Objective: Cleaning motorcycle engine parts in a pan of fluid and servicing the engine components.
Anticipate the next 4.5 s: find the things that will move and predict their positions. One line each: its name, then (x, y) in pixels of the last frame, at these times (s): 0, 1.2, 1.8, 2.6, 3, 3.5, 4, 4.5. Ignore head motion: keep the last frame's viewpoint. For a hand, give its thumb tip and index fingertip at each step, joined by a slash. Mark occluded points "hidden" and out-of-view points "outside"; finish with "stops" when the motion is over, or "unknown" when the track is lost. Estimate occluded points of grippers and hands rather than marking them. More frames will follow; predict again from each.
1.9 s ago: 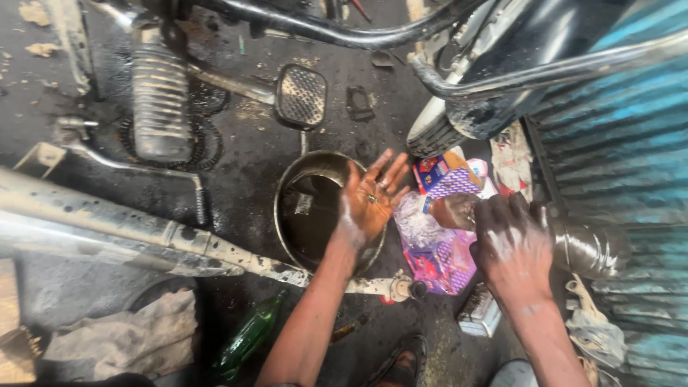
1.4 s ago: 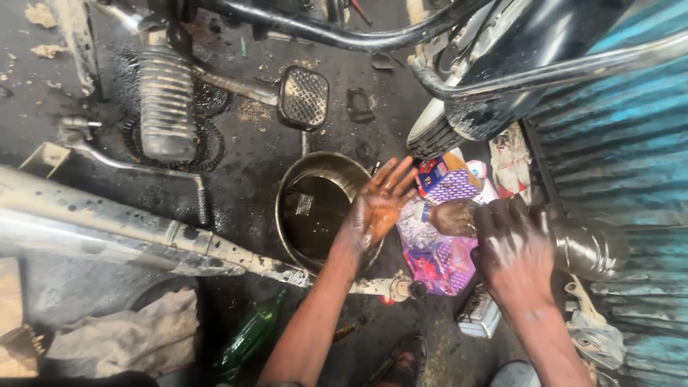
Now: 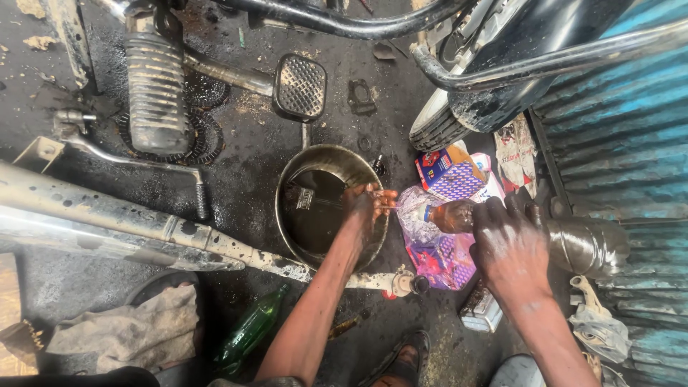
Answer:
plastic bottle of dark fluid: (532, 234) (547, 222) (554, 222) (547, 222) (557, 221) (570, 223) (558, 219) (493, 241)
tiny metal part: hidden hidden hidden hidden (380, 201) (383, 199) (383, 202) (368, 192)
left hand: (370, 188)/(378, 187) (379, 180)/(393, 177) (390, 197)/(395, 166) (389, 197)/(386, 156) (349, 157)/(402, 145) (355, 162)/(397, 149) (354, 159)/(406, 148) (358, 151)/(396, 150)
right hand: (482, 244)/(482, 220) (494, 231)/(500, 214) (502, 235)/(506, 211) (493, 231)/(496, 211) (509, 235)/(510, 206) (512, 239)/(514, 209) (504, 233)/(505, 211) (513, 234)/(516, 206)

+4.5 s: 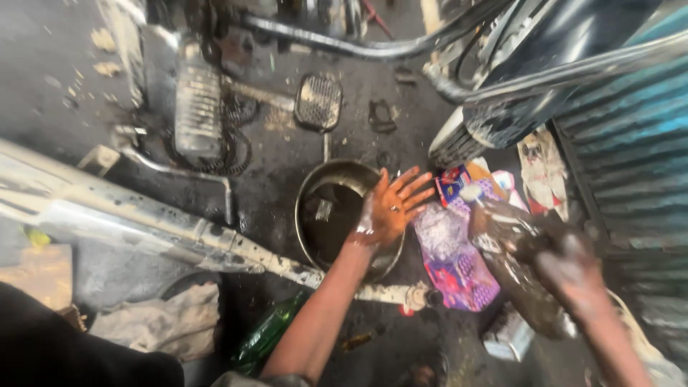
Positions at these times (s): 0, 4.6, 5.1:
left hand: (385, 169)/(422, 170) outside outside

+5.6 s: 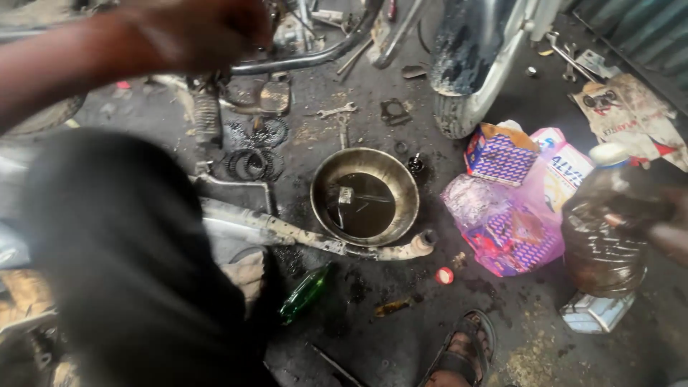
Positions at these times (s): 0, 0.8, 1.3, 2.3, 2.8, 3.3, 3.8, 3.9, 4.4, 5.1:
plastic bottle of dark fluid: (605, 224) (613, 179) (577, 142) (568, 126) (563, 129) (566, 130) (562, 129) stops
left hand: (247, 47)/(252, 61) (416, 220)/(429, 202) (441, 224)/(433, 223) (441, 222)/(433, 220) (434, 219)/(427, 219) (425, 205)/(429, 203) (437, 208)/(440, 204) (438, 208)/(440, 206) (426, 212)/(442, 206) (436, 214)/(444, 212)
right hand: (625, 227)/(624, 211) (581, 206)/(558, 175) (548, 183)/(502, 162) (513, 184)/(491, 158) (511, 181)/(476, 164) (503, 182)/(483, 166) (501, 184)/(473, 168) (501, 186)/(474, 170) (507, 190)/(471, 179) (505, 190)/(472, 178)

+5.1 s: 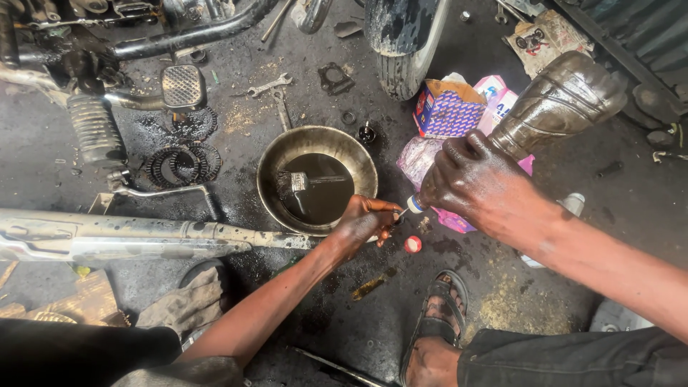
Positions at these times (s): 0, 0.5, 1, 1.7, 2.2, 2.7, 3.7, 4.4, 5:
plastic bottle of dark fluid: (518, 127) (518, 132) (513, 134) (509, 171) (508, 175) (505, 178) stops
left hand: (392, 216)/(400, 211) (392, 223)/(400, 214) (390, 218)/(400, 215) (358, 229)/(389, 219) (384, 213)/(379, 214) (375, 216)/(386, 216) (376, 194)/(381, 197) (357, 228)/(393, 213) (375, 218)/(378, 221)
right hand: (465, 194)/(428, 182) (462, 192)/(427, 182) (463, 194)/(427, 181) (495, 192)/(472, 149) (476, 194)/(463, 156) (479, 189)/(471, 154) (475, 183)/(469, 153) stops

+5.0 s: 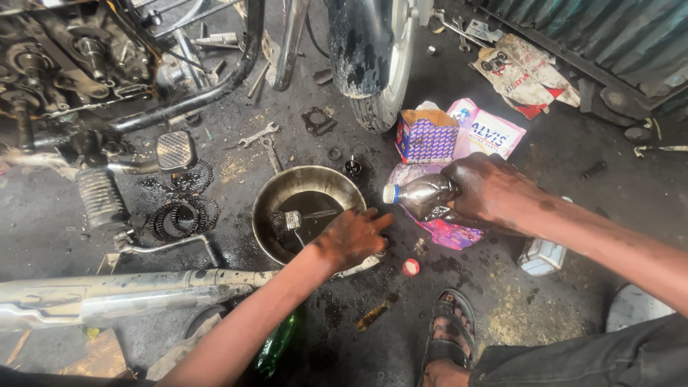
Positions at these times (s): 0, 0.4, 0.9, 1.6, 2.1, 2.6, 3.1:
plastic bottle of dark fluid: (478, 199) (476, 199) (474, 203) (466, 202) stops
left hand: (368, 246)/(372, 249) (360, 250)/(379, 252) (379, 238)/(388, 226) (376, 243)/(384, 243) (379, 243)/(376, 243) (365, 251)/(365, 250) (382, 255)/(377, 252)

